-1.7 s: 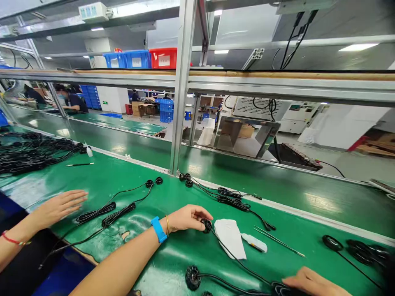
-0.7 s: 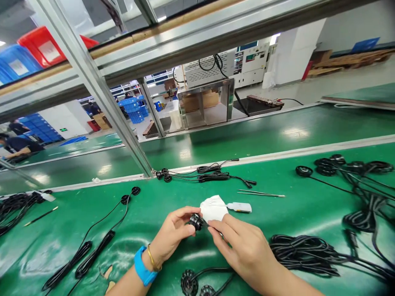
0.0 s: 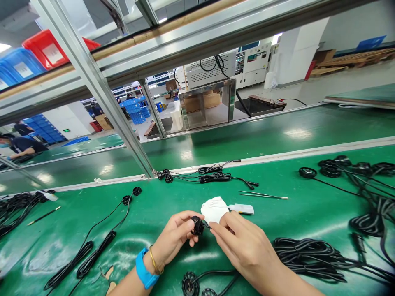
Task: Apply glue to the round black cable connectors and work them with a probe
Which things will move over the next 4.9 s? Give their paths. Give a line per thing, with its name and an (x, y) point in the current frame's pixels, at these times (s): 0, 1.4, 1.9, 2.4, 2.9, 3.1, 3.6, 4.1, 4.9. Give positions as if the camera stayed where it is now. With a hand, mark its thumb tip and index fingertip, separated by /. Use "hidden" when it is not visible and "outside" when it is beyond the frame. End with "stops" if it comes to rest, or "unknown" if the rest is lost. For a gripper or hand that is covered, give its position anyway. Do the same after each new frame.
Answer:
left hand: (196, 221)/(204, 218) (204, 227)/(207, 221) (205, 229)/(205, 223) (204, 228)/(204, 223) (208, 231)/(202, 225) (208, 234)/(200, 225) (204, 226)/(197, 224) (198, 225)/(200, 221) (202, 224)/(202, 213)
right hand: (220, 227)/(213, 232) (215, 230)/(214, 236) (213, 237)/(209, 239) (213, 235)/(213, 242) (211, 236)/(211, 245) (210, 236)/(208, 242) (208, 237)/(204, 234) (211, 235)/(209, 242) (212, 229)/(210, 232)

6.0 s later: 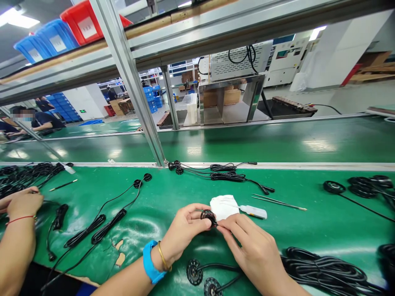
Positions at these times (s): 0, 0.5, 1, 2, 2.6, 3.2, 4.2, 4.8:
small white glue bottle: (254, 211) (254, 211) (256, 207) (260, 199) (260, 200) (263, 204) (263, 210) (255, 209)
left hand: (213, 222)/(212, 210) (221, 233)/(214, 217) (219, 233)/(214, 217) (216, 224)/(212, 214) stops
right hand: (225, 226)/(220, 228) (223, 235)/(217, 232) unknown

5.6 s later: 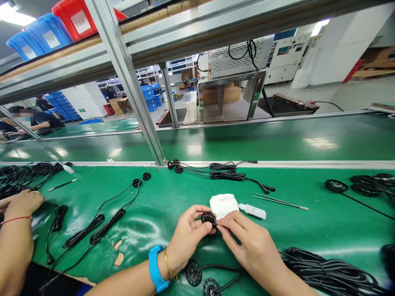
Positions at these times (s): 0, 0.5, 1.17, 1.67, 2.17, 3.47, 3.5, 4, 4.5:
thin metal tweezer-like probe: (280, 201) (280, 201) (280, 201) (278, 200) (270, 195) (235, 226) (234, 227) (247, 227) (231, 237)
left hand: (216, 224)/(212, 212) (215, 230)/(212, 217) (211, 234)/(214, 219) (218, 230)/(215, 217) (216, 236)/(218, 223) (216, 236)/(219, 229) (216, 237)/(219, 229) (215, 235)/(218, 225) (218, 236)/(219, 230)
right hand: (224, 225)/(218, 226) (224, 229)/(218, 231) (220, 229)/(225, 238) (263, 198)/(262, 198) (276, 202)/(282, 207) (221, 226)/(217, 228) (221, 226)/(217, 228) (227, 223)/(223, 224) (219, 232)/(211, 231)

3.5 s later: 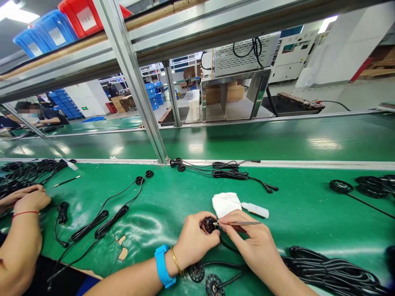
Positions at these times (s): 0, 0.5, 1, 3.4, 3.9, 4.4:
black cable with round connector: (210, 224) (210, 222) (209, 223) (210, 218) (210, 219) (208, 216)
thin metal tweezer-like probe: (238, 224) (250, 223) (233, 233) (297, 210) stops
left hand: (218, 234)/(221, 227) (217, 232)/(220, 222) (220, 233)/(221, 227) (215, 230)/(214, 214) stops

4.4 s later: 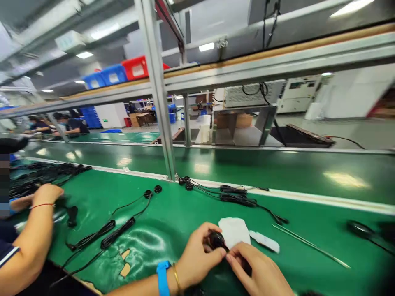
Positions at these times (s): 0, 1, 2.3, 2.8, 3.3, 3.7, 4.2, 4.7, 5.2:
black cable with round connector: (217, 241) (214, 268) (214, 287) stops
black cable with round connector: (189, 186) (189, 186) (185, 192) (216, 231) (219, 231) (217, 232) (218, 242) (219, 239) (219, 238)
left hand: (224, 259)/(224, 239) (211, 235)/(215, 221) (191, 194)/(188, 188) (222, 245)/(222, 226) (220, 235)/(221, 218) (222, 238)/(224, 221) (219, 232)/(230, 236) (223, 239)/(227, 226) (227, 241)/(229, 229)
right hand: (231, 258)/(233, 267) (233, 271)/(233, 279) (266, 200)/(259, 194) (309, 283)/(297, 270) (237, 244)/(231, 236) (245, 250)/(235, 240) (248, 249)/(237, 245) (245, 248)/(237, 251) (240, 251)/(236, 261)

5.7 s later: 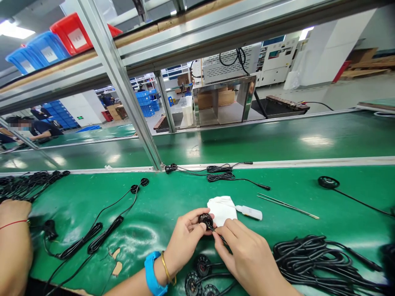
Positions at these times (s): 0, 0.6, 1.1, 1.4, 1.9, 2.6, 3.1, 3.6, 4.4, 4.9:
left hand: (210, 224)/(212, 211) (209, 228)/(213, 215) (209, 228)/(213, 219) (211, 230)/(213, 212) (211, 230)/(212, 208) (214, 231)/(211, 209) (211, 229)/(209, 207) (210, 232)/(212, 210) (213, 230)/(212, 214) (213, 234)/(214, 220)
right hand: (220, 231)/(218, 238) (220, 231)/(221, 241) (219, 231)/(218, 238) (219, 230)/(217, 236) (218, 228)/(218, 235) (216, 229)/(215, 236) (219, 229)/(216, 228) (218, 230)/(219, 237) (220, 230)/(219, 236) (217, 236)/(216, 241)

